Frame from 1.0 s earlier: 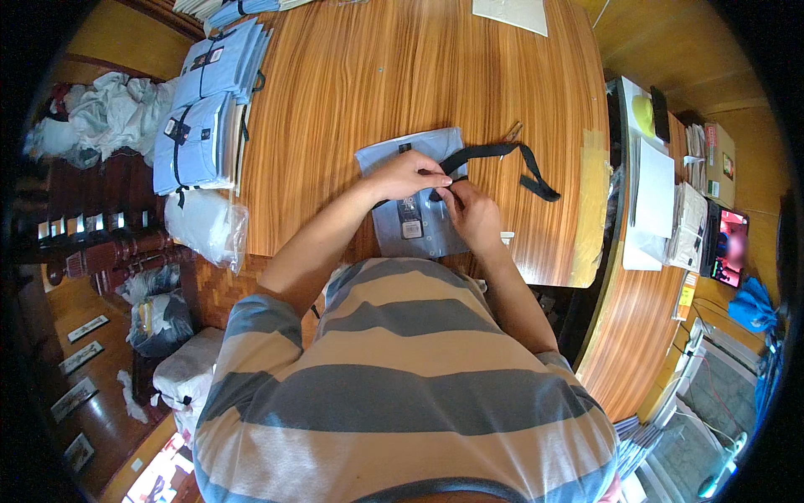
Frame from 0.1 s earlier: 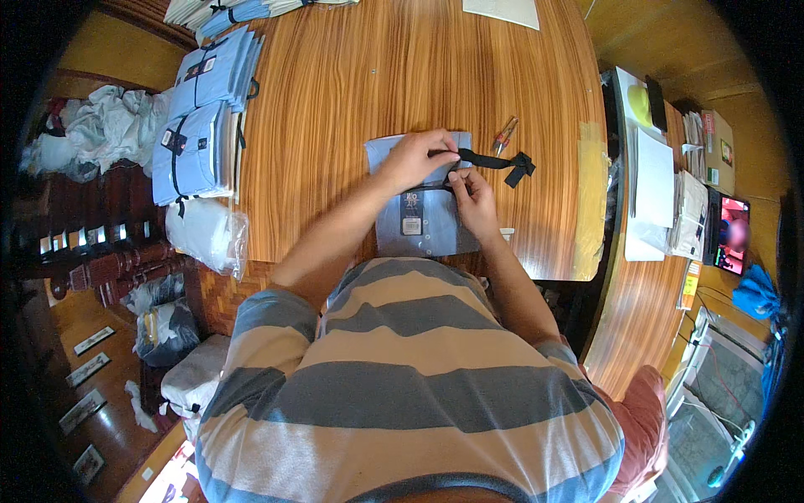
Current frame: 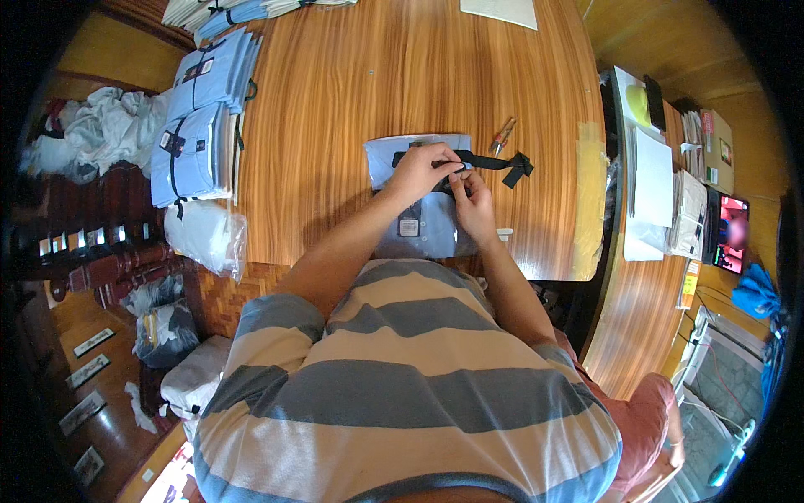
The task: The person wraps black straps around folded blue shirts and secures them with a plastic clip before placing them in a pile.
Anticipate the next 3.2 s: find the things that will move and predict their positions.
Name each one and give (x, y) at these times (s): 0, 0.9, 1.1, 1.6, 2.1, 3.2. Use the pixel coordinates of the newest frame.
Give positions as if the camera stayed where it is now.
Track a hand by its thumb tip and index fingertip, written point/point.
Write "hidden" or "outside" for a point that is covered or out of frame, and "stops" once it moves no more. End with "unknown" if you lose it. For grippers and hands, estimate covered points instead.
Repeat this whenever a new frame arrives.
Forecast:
bagged folded blue shirts: (421, 205) (424, 203) (429, 204) (431, 208) (429, 209) (441, 200)
left hand: (456, 166)/(454, 162) (456, 171)/(451, 180) (460, 195)/(460, 190) (463, 198)/(456, 208) (453, 196)/(460, 186) (467, 185)/(464, 179)
right hand: (452, 175)/(450, 180) (469, 208)/(478, 203) (468, 205)/(481, 199) (473, 189)/(478, 189) (458, 208)/(458, 199) (475, 183)/(475, 188)

